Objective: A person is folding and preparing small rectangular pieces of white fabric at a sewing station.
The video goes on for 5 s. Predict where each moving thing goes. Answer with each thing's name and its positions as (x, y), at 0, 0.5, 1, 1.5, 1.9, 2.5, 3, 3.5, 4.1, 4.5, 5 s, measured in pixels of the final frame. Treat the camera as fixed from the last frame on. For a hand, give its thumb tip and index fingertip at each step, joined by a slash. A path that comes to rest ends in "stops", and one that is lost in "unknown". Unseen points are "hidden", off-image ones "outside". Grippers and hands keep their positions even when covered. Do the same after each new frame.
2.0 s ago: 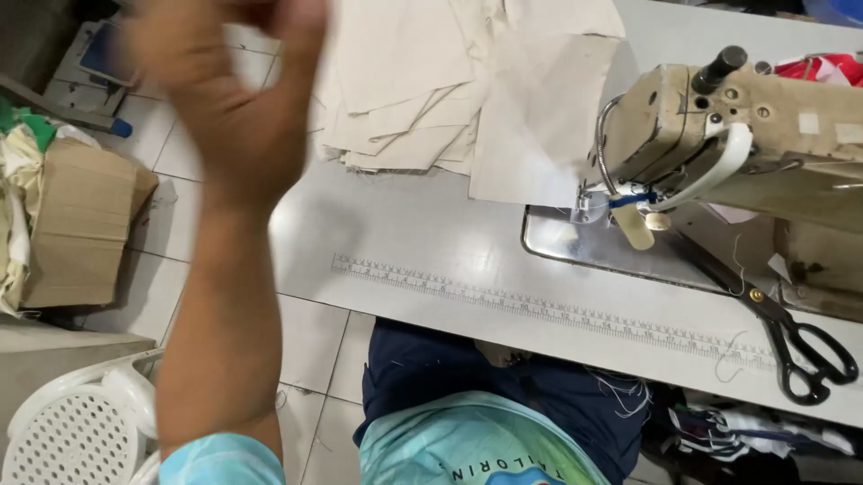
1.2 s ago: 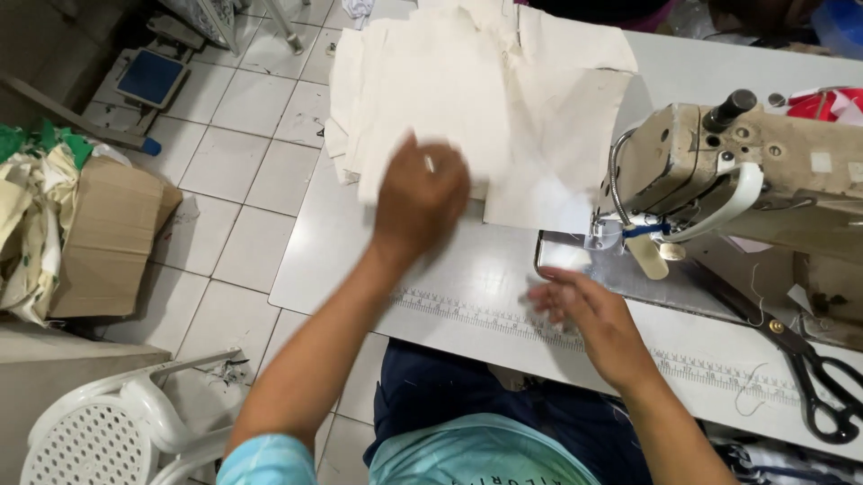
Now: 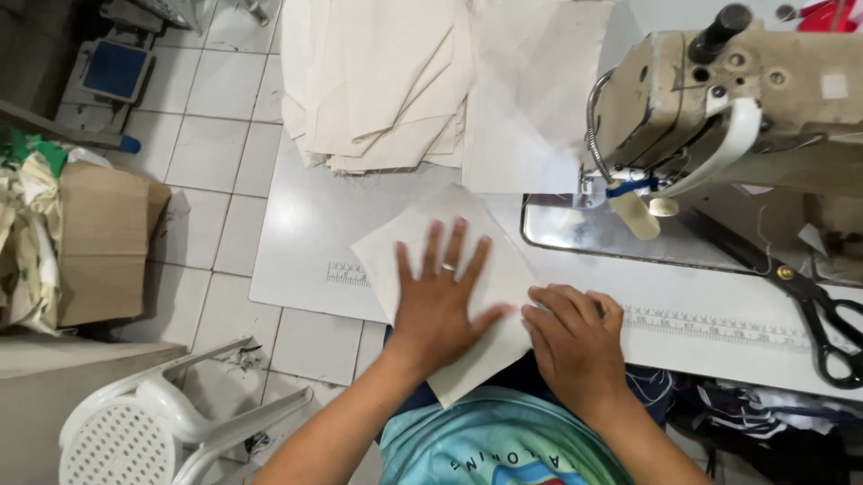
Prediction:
white fabric piece: (454, 290) (482, 300) (497, 311) (492, 309) (499, 304) (497, 311) (497, 308) (490, 315) (499, 326) (510, 291) (516, 276)
left hand: (503, 302)/(477, 234) (459, 268)/(456, 227) (503, 281)/(507, 276) (493, 265)/(498, 263) (460, 254)/(471, 254) (449, 246)/(455, 263) (477, 263)/(471, 255) (442, 251)/(455, 258) (542, 304)/(515, 245) (571, 290)/(580, 227) (576, 276)/(581, 209)
right hand: (533, 327)/(530, 319) (571, 334)/(559, 318) (546, 310)/(539, 297) (555, 302)/(547, 289) (579, 303)/(564, 299) (578, 316)/(567, 302) (558, 305)/(568, 295) (570, 313)/(563, 304) (570, 365)/(561, 342) (586, 258)/(578, 227) (596, 243)/(589, 201)

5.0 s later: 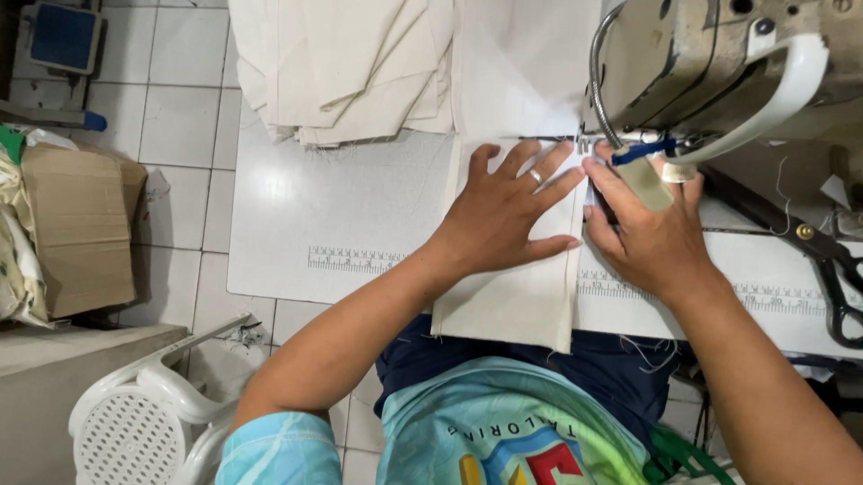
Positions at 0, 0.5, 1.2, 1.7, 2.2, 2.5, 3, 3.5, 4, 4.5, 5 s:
white fabric piece: (510, 245) (517, 223) (507, 220) (507, 204) (514, 146) (510, 128) (519, 98) (517, 65) stops
white fabric piece: hidden hidden hidden hidden hidden hidden hidden (323, 48) outside outside (492, 163)
left hand: (574, 242)/(579, 169) (564, 234)/(572, 216) (558, 245)/(575, 220) (540, 278)/(567, 271) (531, 236)/(571, 234) (537, 218)/(570, 213) (535, 207)/(565, 197) (545, 124)/(557, 91) (374, 65)/(341, 19) (334, 73)/(335, 72) (467, 284)/(454, 261)
right hand: (595, 206)/(588, 159) (629, 274)/(627, 257) (583, 312)/(582, 296) (597, 314)/(575, 292) (611, 266)/(579, 248) (618, 240)/(580, 223) (620, 191)/(584, 177) (627, 182)/(592, 160) (576, 202)/(579, 186) (511, 245)/(509, 212) (490, 181)/(481, 149)

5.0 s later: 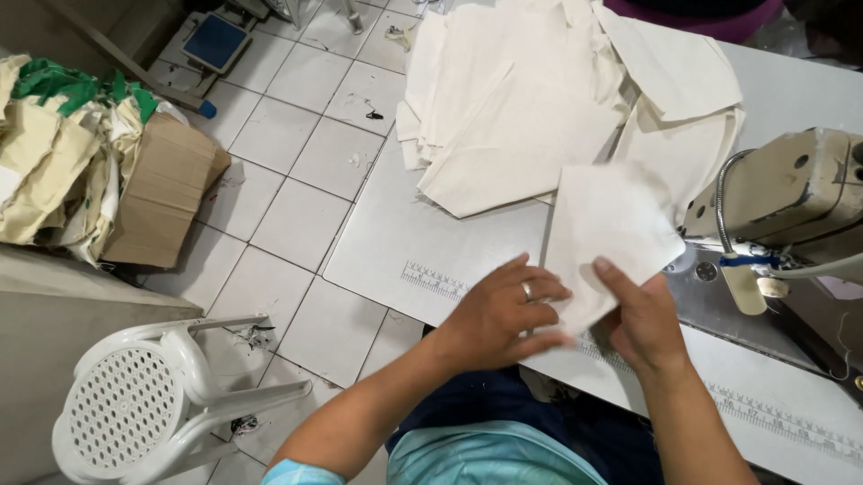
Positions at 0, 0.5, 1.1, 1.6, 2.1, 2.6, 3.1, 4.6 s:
white fabric piece: (610, 242) (607, 275) (559, 312) (547, 338) (559, 344) (563, 347) (562, 350) (568, 337)
left hand: (570, 335)/(558, 313) (573, 255)/(570, 233) (553, 277)/(543, 252) (652, 333)/(691, 299) (571, 267)/(591, 253) (547, 270)/(548, 277) (568, 280)/(548, 276) (639, 349)/(639, 282)
right hand: (604, 256)/(593, 230) (623, 302)/(628, 250) (620, 337)/(640, 328) (638, 347)/(646, 339) (650, 354)/(645, 338) (676, 383)/(654, 356) (639, 356)/(659, 362) (646, 375)/(648, 372)

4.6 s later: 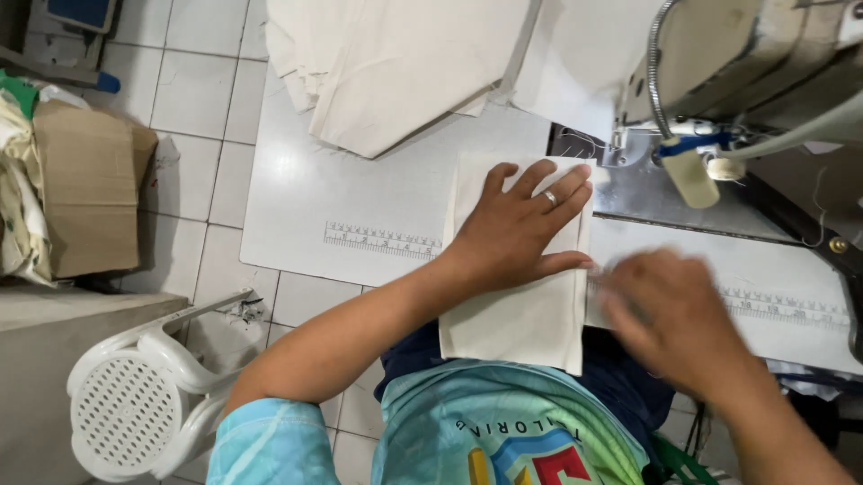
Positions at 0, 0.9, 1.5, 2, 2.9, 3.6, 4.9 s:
white fabric piece: (516, 263) (543, 225) (544, 211) (542, 207) (550, 134) (568, 75) (557, 79)
white fabric piece: (415, 65) (415, 65) (415, 65) (415, 65) (415, 65) (415, 65) (514, 269)
left hand: (592, 261)/(584, 185) (614, 234)/(618, 156) (597, 194)/(609, 176) (589, 254)/(604, 237) (585, 219)/(608, 202) (599, 150)/(601, 129) (593, 315)/(578, 220)
right hand: (604, 286)/(606, 282) (654, 177)/(639, 150) (601, 290)/(620, 266) (603, 316)/(596, 308) (629, 253)/(603, 236) (650, 184)/(617, 161) (580, 277)/(611, 228)

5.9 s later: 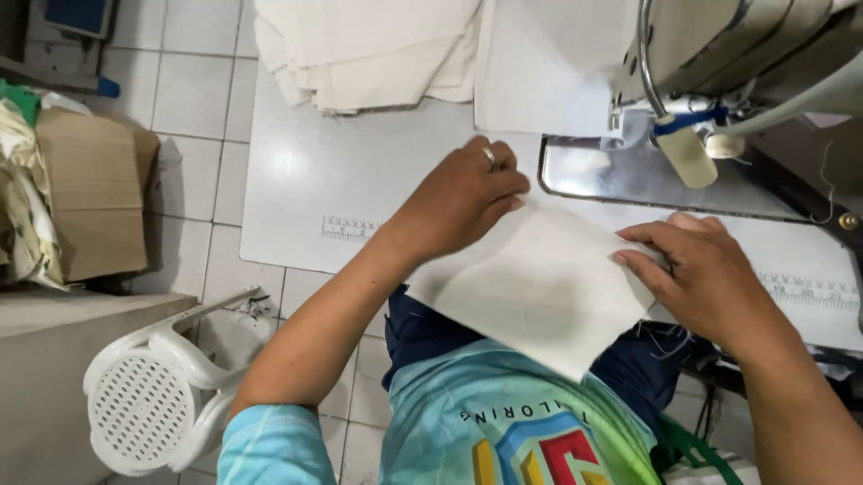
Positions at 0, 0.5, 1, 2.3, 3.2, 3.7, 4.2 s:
white fabric piece: (526, 276) (526, 265) (523, 261) (511, 275) (529, 230) (534, 214) (536, 202)
left hand: (522, 202)/(528, 192) (501, 189)/(502, 195) (480, 191)/(482, 191) (467, 173)/(479, 199) (607, 232)/(611, 159) (615, 213)/(613, 145) (592, 191)/(606, 173)
right hand: (622, 264)/(619, 239) (639, 267)/(622, 252) (632, 281)/(624, 260) (616, 275)/(597, 262) (647, 164)/(625, 142) (626, 208)/(626, 186) (594, 294)/(609, 273)

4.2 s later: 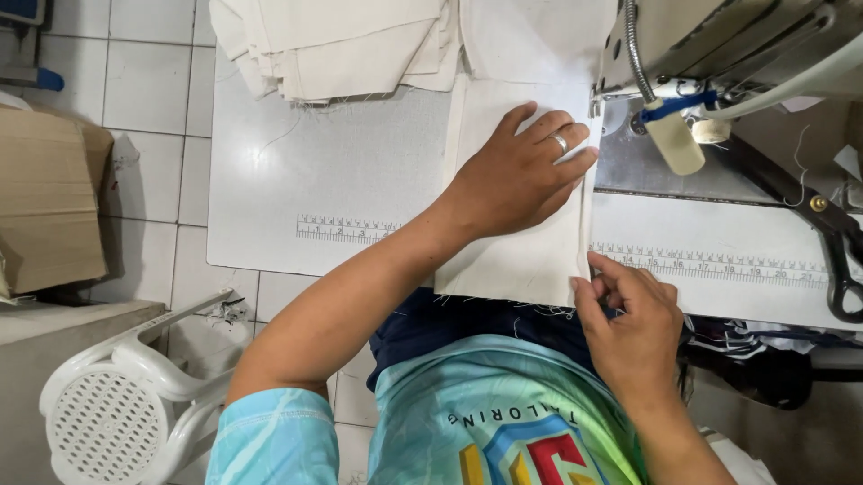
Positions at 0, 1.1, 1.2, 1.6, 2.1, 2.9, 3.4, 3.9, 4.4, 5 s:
white fabric piece: (516, 193) (527, 117) (526, 100) (533, 65) (541, 49) (520, 55) stops
white fabric piece: (351, 22) (351, 22) (351, 22) (351, 22) (351, 22) outside (310, 9) (469, 289) (491, 270) (497, 270)
left hand: (572, 179)/(585, 160) (560, 211)/(585, 194) (560, 198)/(586, 183) (567, 154)/(579, 144) (577, 366)/(598, 274) (394, 22)/outside (399, 73)/(381, 63) (522, 289)/(517, 235) (478, 219)/(479, 217) (419, 206)/(433, 223)
right hand: (576, 283)/(591, 261) (615, 240)/(582, 224) (616, 231)/(584, 215) (631, 176)/(590, 166) (639, 156)/(597, 127) (601, 170)/(618, 154) (575, 236)/(565, 194) (544, 234)/(547, 221) (561, 233)/(555, 230) (579, 256)/(564, 248)

